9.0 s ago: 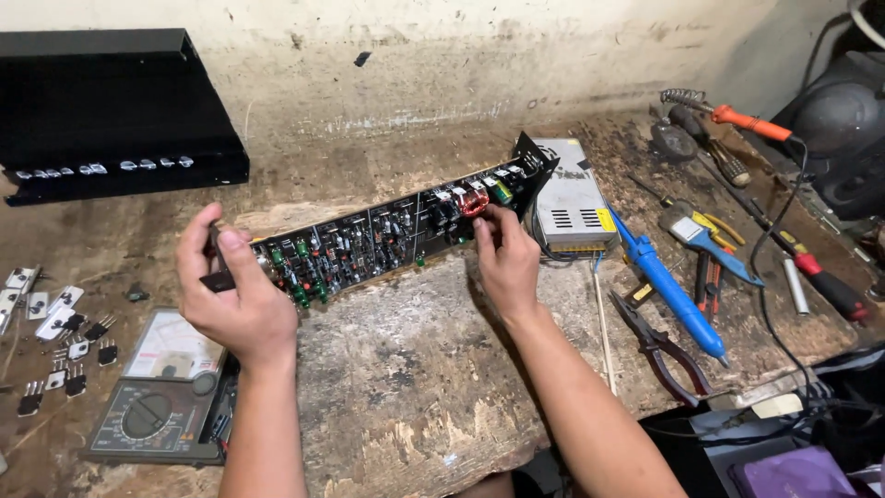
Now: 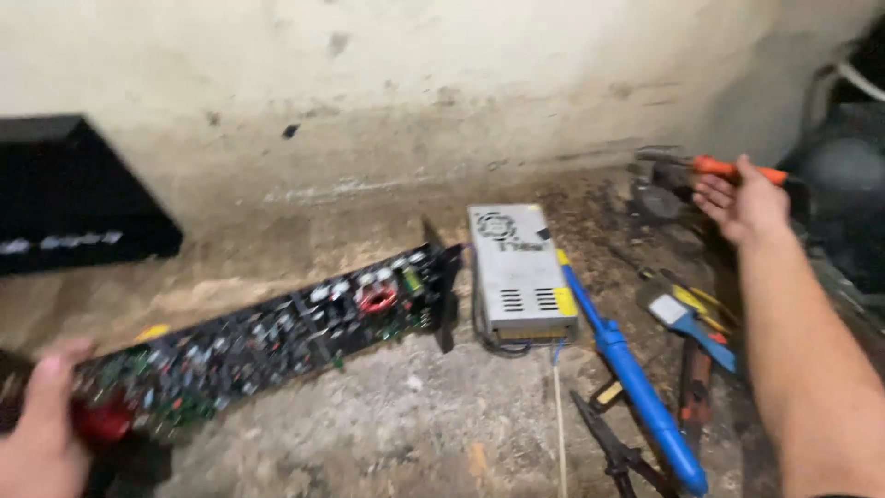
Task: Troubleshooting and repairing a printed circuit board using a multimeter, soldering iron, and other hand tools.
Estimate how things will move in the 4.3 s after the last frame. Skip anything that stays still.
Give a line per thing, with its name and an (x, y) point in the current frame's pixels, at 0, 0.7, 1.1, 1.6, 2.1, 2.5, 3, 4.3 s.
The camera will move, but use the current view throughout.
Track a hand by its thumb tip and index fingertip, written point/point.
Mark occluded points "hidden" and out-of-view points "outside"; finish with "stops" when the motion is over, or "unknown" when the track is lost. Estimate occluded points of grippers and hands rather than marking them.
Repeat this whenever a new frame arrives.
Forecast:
long black circuit board with end plates: (256, 346) (294, 320) (301, 312) (271, 323) (269, 351) (285, 353) stops
orange-handled soldering iron: (727, 169) (655, 198) (655, 198) (655, 198) hidden hidden hidden hidden
left hand: (48, 347)/(81, 335) (18, 354)/(52, 329) (35, 346)/(71, 326) (25, 352)/(56, 329) outside outside outside outside
right hand: (739, 158)/(711, 173) (364, 308)/(369, 296) (373, 300)/(372, 293) (366, 338)/(362, 331) outside outside outside outside

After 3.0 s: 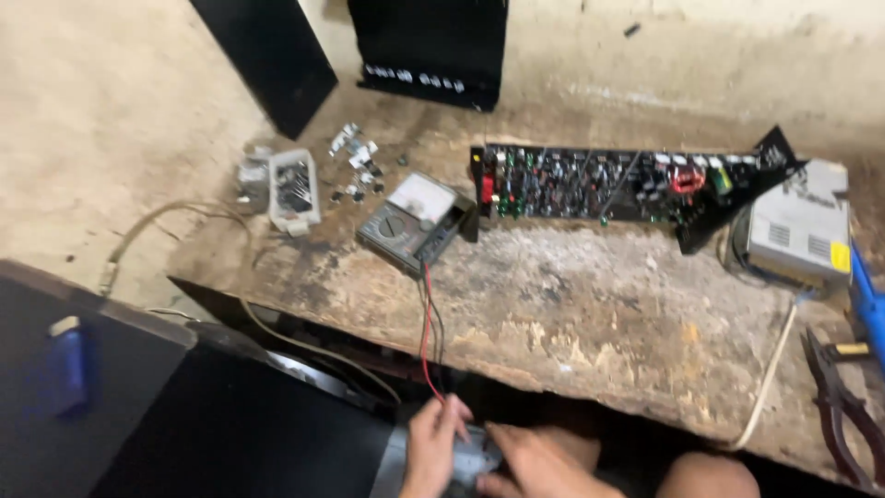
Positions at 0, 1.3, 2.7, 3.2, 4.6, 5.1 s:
red multimeter probe: hidden outside (628, 393) (631, 391) outside outside
black multimeter probe: hidden (679, 386) (670, 357) (673, 354) hidden (525, 483)
left hand: (453, 403)/(468, 419) outside (542, 330)/(539, 324) (540, 321)/(536, 320) outside outside
right hand: (479, 483)/(481, 423) (650, 385)/(620, 382) (659, 338)/(634, 349) (657, 337)/(633, 350) outside/(498, 488) outside/(499, 486)

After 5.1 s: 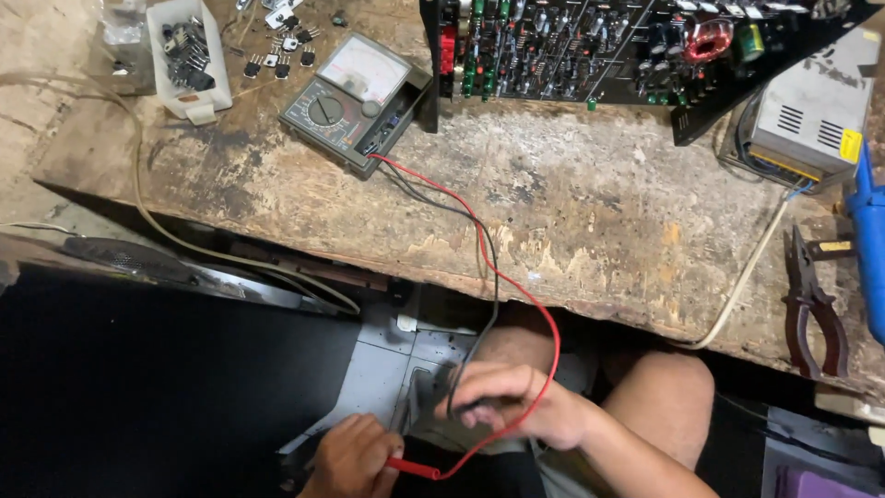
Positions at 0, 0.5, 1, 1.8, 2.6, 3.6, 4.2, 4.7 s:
red multimeter probe: (404, 466) (376, 432) (202, 439) (312, 410) (338, 384) (440, 206) (465, 218) (467, 219)
black multimeter probe: (481, 404) (529, 358) (645, 324) (597, 313) hidden (531, 225) (562, 226) (552, 234)
left hand: (399, 453)/(397, 453) (383, 419)/(359, 439) (218, 421)/(242, 393) (326, 408)/(339, 427) (344, 388)/(359, 393) (474, 201)/(471, 187) (489, 217)/(490, 205) (490, 220)/(492, 207)
right hand: (483, 430)/(451, 408) (523, 361)/(486, 341) (637, 299)/(611, 292) (582, 308)/(574, 282) (564, 432)/(538, 352) (506, 225)/(508, 203) (552, 215)/(538, 199) (525, 225)/(523, 217)

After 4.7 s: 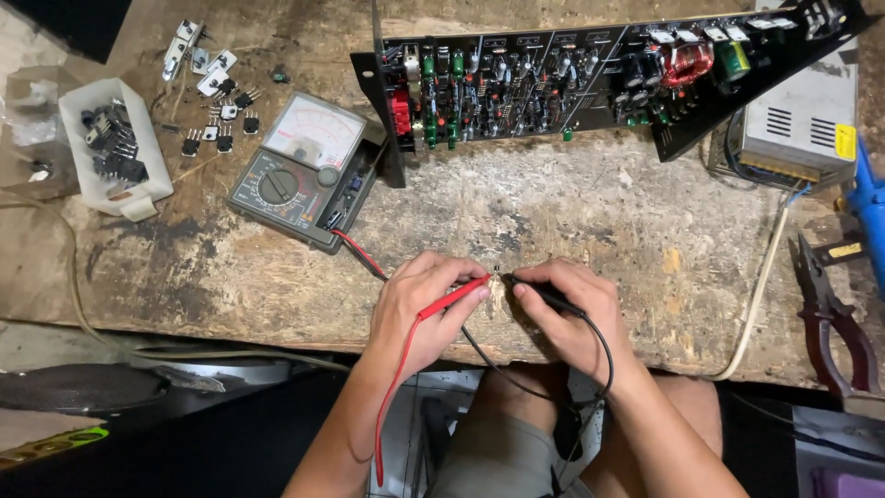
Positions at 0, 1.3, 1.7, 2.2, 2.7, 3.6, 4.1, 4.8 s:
red multimeter probe: (454, 296) (456, 300) (456, 301) (457, 302) (457, 301) (457, 301) (460, 306) (463, 315)
left hand: (479, 293)/(479, 279) (478, 294)/(482, 281) (482, 294)/(485, 281) (482, 292)/(488, 284) (483, 294)/(486, 285) (481, 295)/(485, 285) (483, 296)/(486, 289) (483, 299)/(487, 295)

